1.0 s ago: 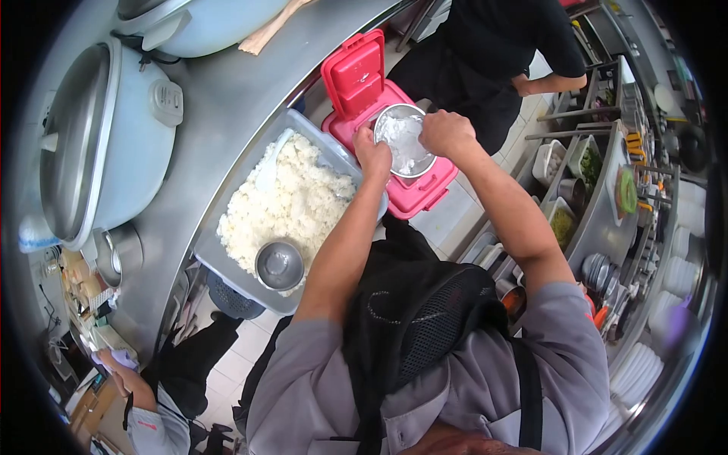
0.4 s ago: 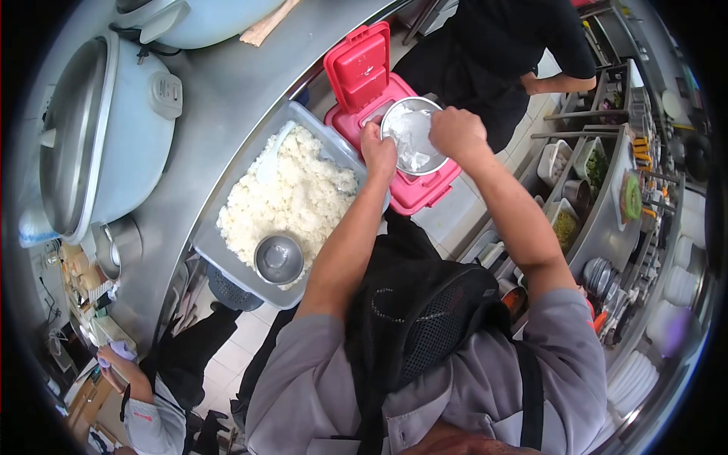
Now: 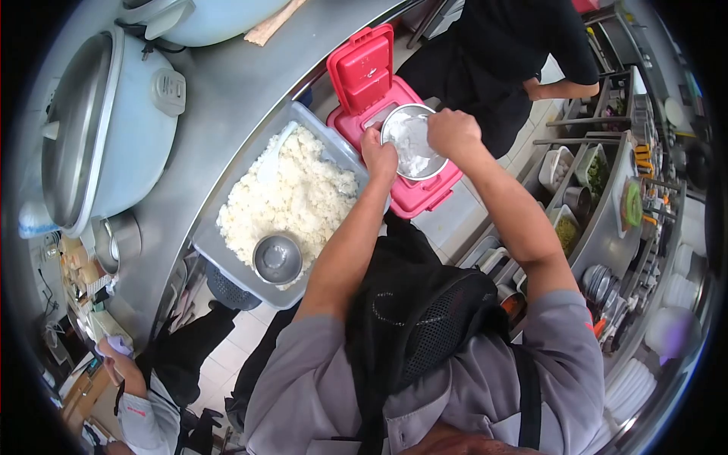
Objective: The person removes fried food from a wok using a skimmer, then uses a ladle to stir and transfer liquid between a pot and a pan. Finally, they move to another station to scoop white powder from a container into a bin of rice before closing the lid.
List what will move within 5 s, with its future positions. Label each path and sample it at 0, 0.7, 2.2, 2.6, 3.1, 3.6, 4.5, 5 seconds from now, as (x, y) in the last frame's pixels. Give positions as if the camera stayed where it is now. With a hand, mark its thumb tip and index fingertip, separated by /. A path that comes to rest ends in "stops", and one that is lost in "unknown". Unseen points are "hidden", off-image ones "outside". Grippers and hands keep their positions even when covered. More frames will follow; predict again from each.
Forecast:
steel pot of white powder: (414, 142) (410, 141) (334, 131) (248, 98) (222, 91) stops
metal scoop: (417, 136) (447, 134) (393, 142) (388, 139) (388, 139) (388, 139) hidden hidden
pink hinged bin lid: (362, 68) (362, 68) (362, 68) (362, 68) (362, 68) (376, 74) (392, 146) (393, 149)
left hand: (386, 144)/(383, 136) (385, 146)/(380, 139) (308, 156)/(292, 152) (230, 137)/(210, 136) (208, 125)/(202, 138) (390, 64)/(375, 46) (440, 185)/(436, 168) (410, 130)/(375, 107)
right hand: (439, 131)/(441, 131) (478, 137)/(485, 134) (405, 143)/(413, 154) (424, 157)/(428, 163) (418, 166)/(422, 170) (487, 203)/(484, 203) (500, 209)/(487, 214) (464, 188)/(437, 178)

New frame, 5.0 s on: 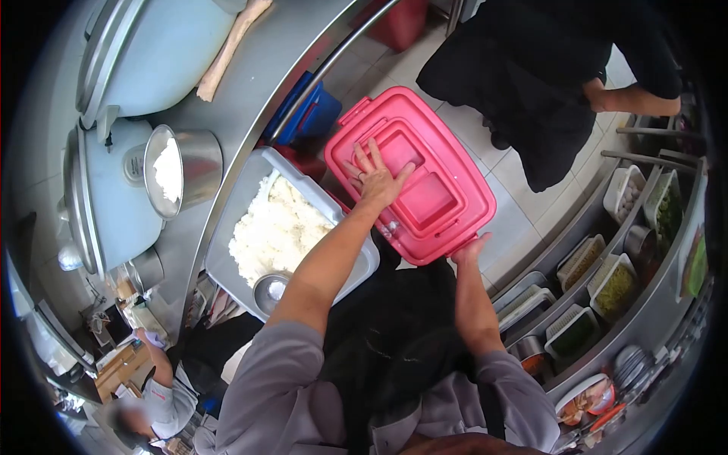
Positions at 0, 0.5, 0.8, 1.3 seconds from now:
pink plastic storage bin: (409, 176) (395, 150) (387, 131) (378, 107)
pink hinged bin lid: (412, 179) (394, 149) (385, 127) (371, 97)
left hand: (413, 168)/(368, 140) (393, 130)/(356, 101) (383, 106)/(347, 77) (379, 110)/(359, 79)
right hand: (492, 234)/(463, 217) (471, 216)/(443, 197) (461, 198)/(429, 180) (440, 153)/(408, 141)

